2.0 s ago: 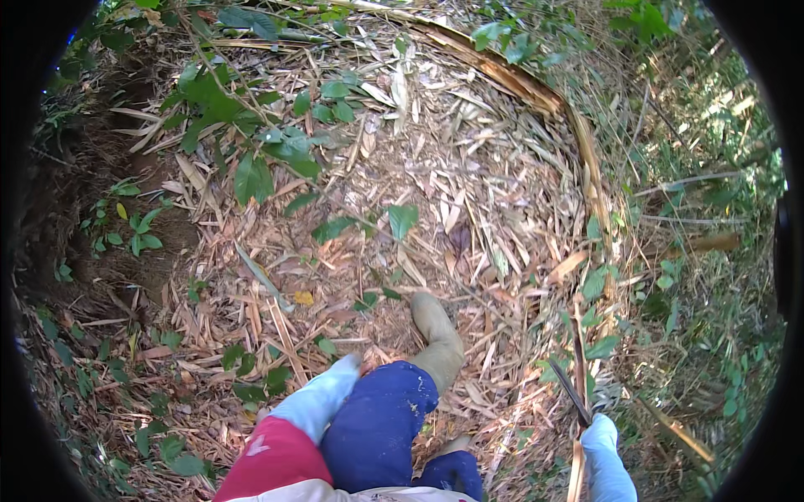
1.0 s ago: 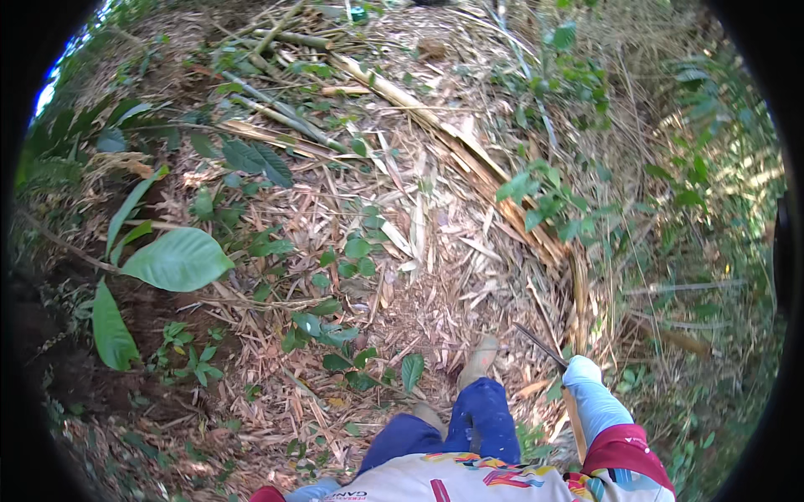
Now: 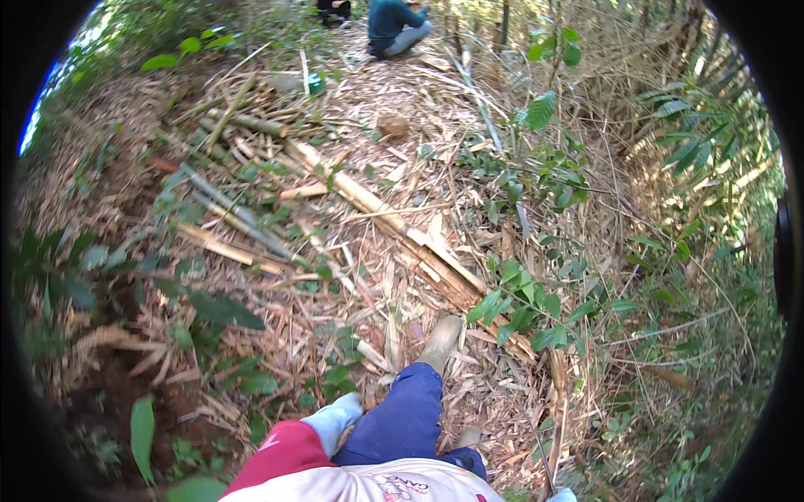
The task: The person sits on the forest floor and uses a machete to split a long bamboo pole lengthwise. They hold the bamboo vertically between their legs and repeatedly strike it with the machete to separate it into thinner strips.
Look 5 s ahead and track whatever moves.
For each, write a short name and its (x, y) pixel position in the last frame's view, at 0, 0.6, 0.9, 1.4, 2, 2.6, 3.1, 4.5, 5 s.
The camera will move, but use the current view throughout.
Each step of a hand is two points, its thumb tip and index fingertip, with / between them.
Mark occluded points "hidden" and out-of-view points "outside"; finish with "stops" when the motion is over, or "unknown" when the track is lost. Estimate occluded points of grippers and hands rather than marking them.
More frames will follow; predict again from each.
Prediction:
steel machete with wooden handle: (546, 471) (549, 459) (574, 426) (555, 397) (547, 403) (552, 382) (514, 446) (458, 459) (489, 476)
split bamboo piece: (554, 471) (547, 465) (569, 435) (539, 395) (544, 352) (565, 310) (579, 283) (496, 294) (489, 276)
left hand: (365, 413)/(360, 406) (444, 357)/(442, 346) (474, 400)/(481, 387) (506, 397)/(519, 395) (535, 358)/(544, 354) (563, 311)/(571, 307) (579, 291)/(584, 281) (483, 301)/(512, 293) (476, 286)/(500, 274)
right hand: (555, 492)/(559, 492) (531, 500)/(534, 499) (541, 454)/(549, 454) (520, 397)/(527, 398) (516, 397)/(515, 405) (527, 384)/(528, 392) (489, 464)/(491, 466) (421, 454)/(432, 462) (445, 466)/(465, 479)

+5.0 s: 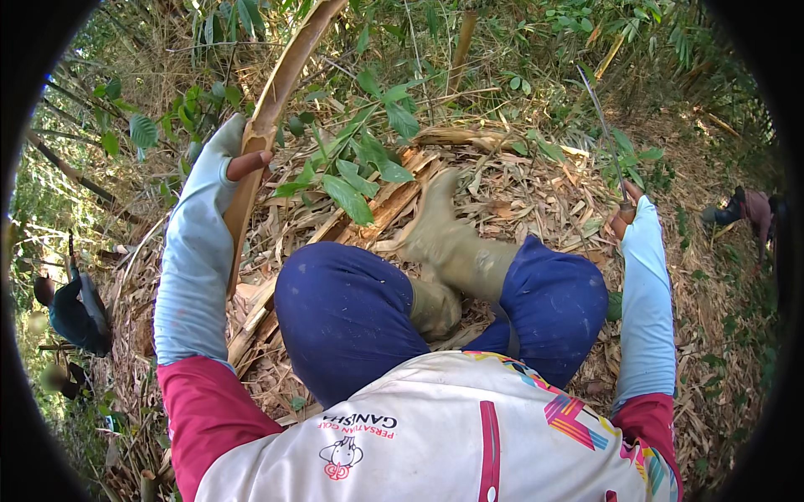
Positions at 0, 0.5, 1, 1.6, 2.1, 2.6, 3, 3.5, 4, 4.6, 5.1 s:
steel machete with wooden handle: (611, 144) (570, 106) (598, 98) (529, 161) (537, 205) (428, 241) (420, 284) (429, 290) (428, 281) (446, 243) (455, 254)
split bamboo piece: (259, 136) (253, 84) (401, 115) (433, 171) (428, 166) (346, 190) (327, 223) (339, 226) (339, 218) (360, 184) (367, 200)
left hand: (270, 152)/(264, 124) (280, 90)/(267, 77) (429, 125)/(413, 94) (458, 196)/(435, 157) (454, 192)/(427, 150) (377, 242)/(359, 186) (339, 289)/(345, 218) (342, 289)/(357, 225) (354, 281)/(350, 211) (374, 243)/(363, 181) (383, 250)/(367, 200)
right hand: (613, 218)/(623, 183) (560, 188)/(579, 138) (554, 184)/(575, 157) (550, 229)/(556, 211) (524, 240)/(535, 230) (467, 272)/(476, 257) (483, 294)/(479, 269) (497, 291)/(492, 272) (500, 290)/(491, 266) (533, 248)/(520, 219) (542, 269)/(530, 234)

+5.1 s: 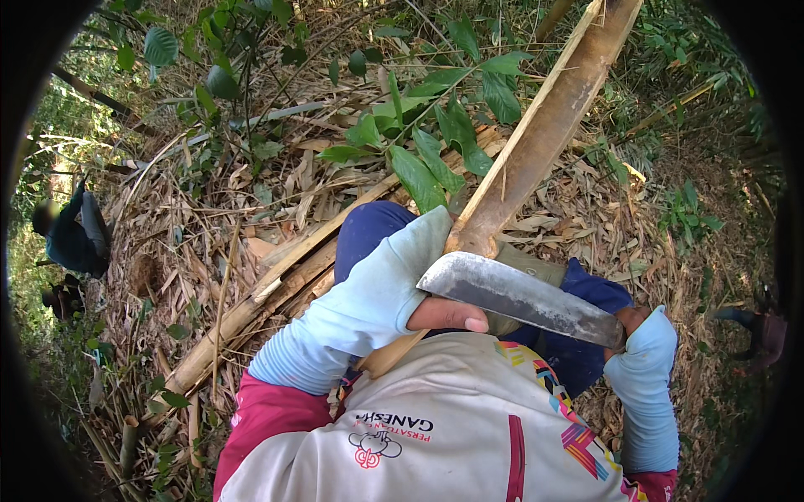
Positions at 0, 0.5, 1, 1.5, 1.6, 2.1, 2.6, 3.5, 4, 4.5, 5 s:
steel machete with wooden handle: (530, 300) (509, 274) (494, 280) (488, 283) (483, 280) (482, 307) (487, 296) (503, 279) (492, 296) (471, 313) (476, 331)
split bamboo piece: (474, 238) (456, 213) (434, 224) (427, 225) (424, 219) (417, 239) (412, 237) (417, 234) (418, 234) (414, 245) (412, 268)
left hand: (484, 328)/(468, 231) (473, 291)/(454, 204) (455, 289)/(437, 226) (450, 279)/(430, 242) (449, 275)/(426, 239) (446, 326)/(415, 229) (446, 305)/(417, 234) (451, 285)/(429, 234) (453, 308)/(422, 231) (439, 362)/(419, 235) (397, 355)/(418, 250)
right hand: (610, 351)/(618, 318) (587, 326)/(592, 298) (568, 322)/(573, 295) (558, 331)/(563, 309) (549, 338)/(553, 316) (554, 355)/(557, 327) (557, 349)/(564, 322) (584, 331)/(586, 302) (563, 341)/(568, 318) (541, 356)/(547, 333) (545, 364)/(547, 343)

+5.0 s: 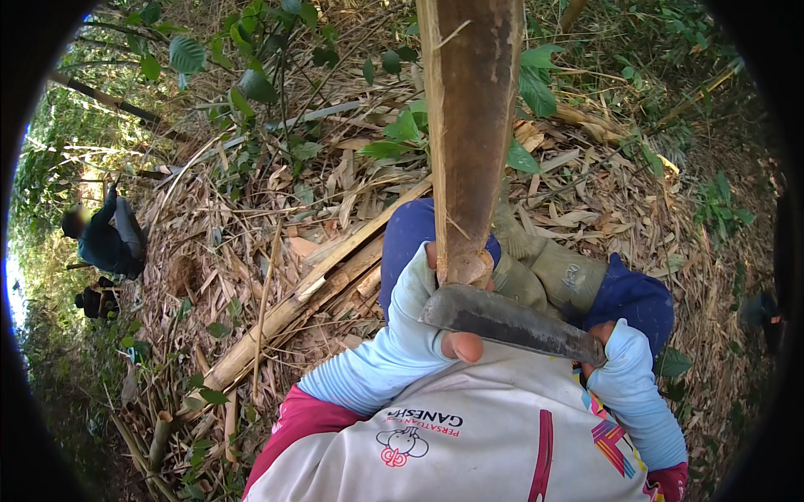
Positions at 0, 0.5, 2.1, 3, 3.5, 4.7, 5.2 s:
steel machete with wooden handle: (521, 328) (520, 319) (513, 320) (515, 333) (517, 332) (504, 319) (501, 311)
split bamboo piece: (465, 266) (460, 257) (453, 251) (459, 267) (459, 269) (448, 249) (440, 241)
left hand: (453, 352)/(468, 249) (436, 322)/(454, 242) (400, 268)/(437, 248) (419, 279)/(457, 255) (411, 275)/(454, 256) (403, 271)/(435, 241) (414, 286)/(448, 243)
right hand: (587, 361)/(590, 340) (589, 364)/(593, 348) (580, 374)/(587, 356) (580, 384)/(586, 362) (586, 387)/(597, 363) (582, 385)/(586, 363) (574, 377)/(582, 354)

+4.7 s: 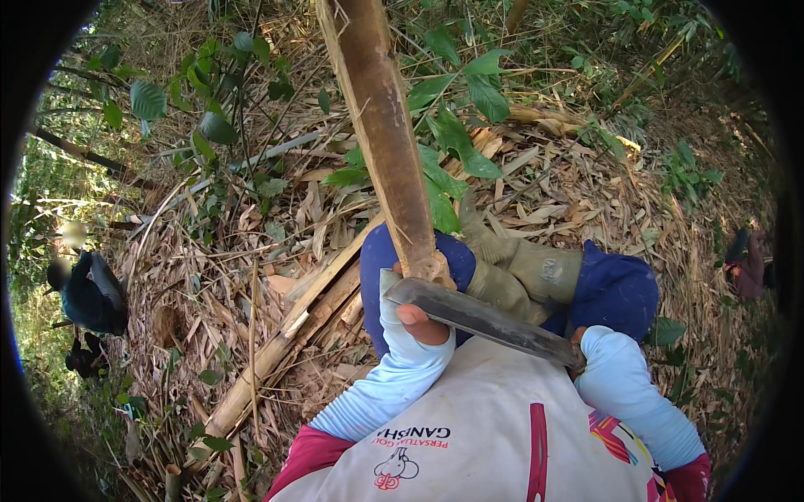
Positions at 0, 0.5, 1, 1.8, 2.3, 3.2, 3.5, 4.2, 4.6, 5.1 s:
steel machete with wooden handle: (490, 324) (485, 317) (502, 337) (506, 349) (506, 332) (529, 297) (569, 268) (550, 274) (552, 267) (552, 256)
split bamboo piece: (423, 266) (414, 260) (435, 280) (439, 295) (442, 278) (429, 265) (429, 263) (422, 264) (420, 262) (421, 257)
left hand: (383, 295)/(410, 261) (396, 307)/(422, 260) (392, 293)/(432, 269) (430, 354)/(437, 282) (397, 296)/(437, 267) (463, 288)/(436, 252) (464, 276)/(431, 249) (445, 262)/(430, 252) (448, 264)/(424, 250) (430, 257)/(428, 245)
right hand: (579, 372)/(578, 350) (570, 366)/(573, 343) (578, 374)/(585, 357) (580, 384)/(586, 366) (584, 374)/(589, 354) (591, 349)/(600, 337) (584, 348)/(593, 338) (580, 342)/(591, 322) stops

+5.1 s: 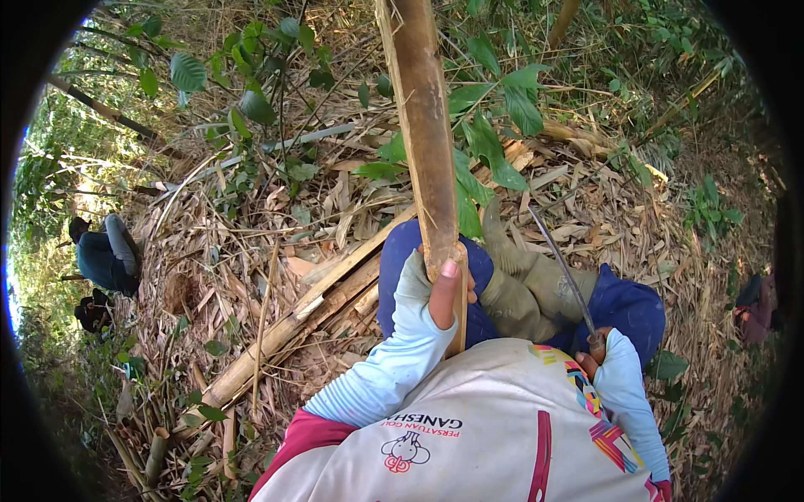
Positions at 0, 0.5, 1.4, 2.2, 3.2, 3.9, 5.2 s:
steel machete with wooden handle: (568, 274) (579, 267) (569, 265) (591, 255) (631, 197) (585, 209) (528, 232)
split bamboo piece: (442, 256) (437, 234) (423, 217) (478, 228) (484, 227) (458, 240) (460, 233)
left hand: (451, 257)/(450, 245) (377, 233)/(452, 236) (403, 241)/(448, 247) (504, 275)/(478, 236) (473, 279)/(458, 238) (428, 286)/(427, 248) (469, 270)/(469, 221)
right hand: (584, 358)/(597, 342) (583, 350)/(598, 333) (575, 347)/(589, 326) (582, 337)/(594, 323) (624, 295)/(635, 276) (592, 300)/(600, 282) (584, 287)/(593, 265)

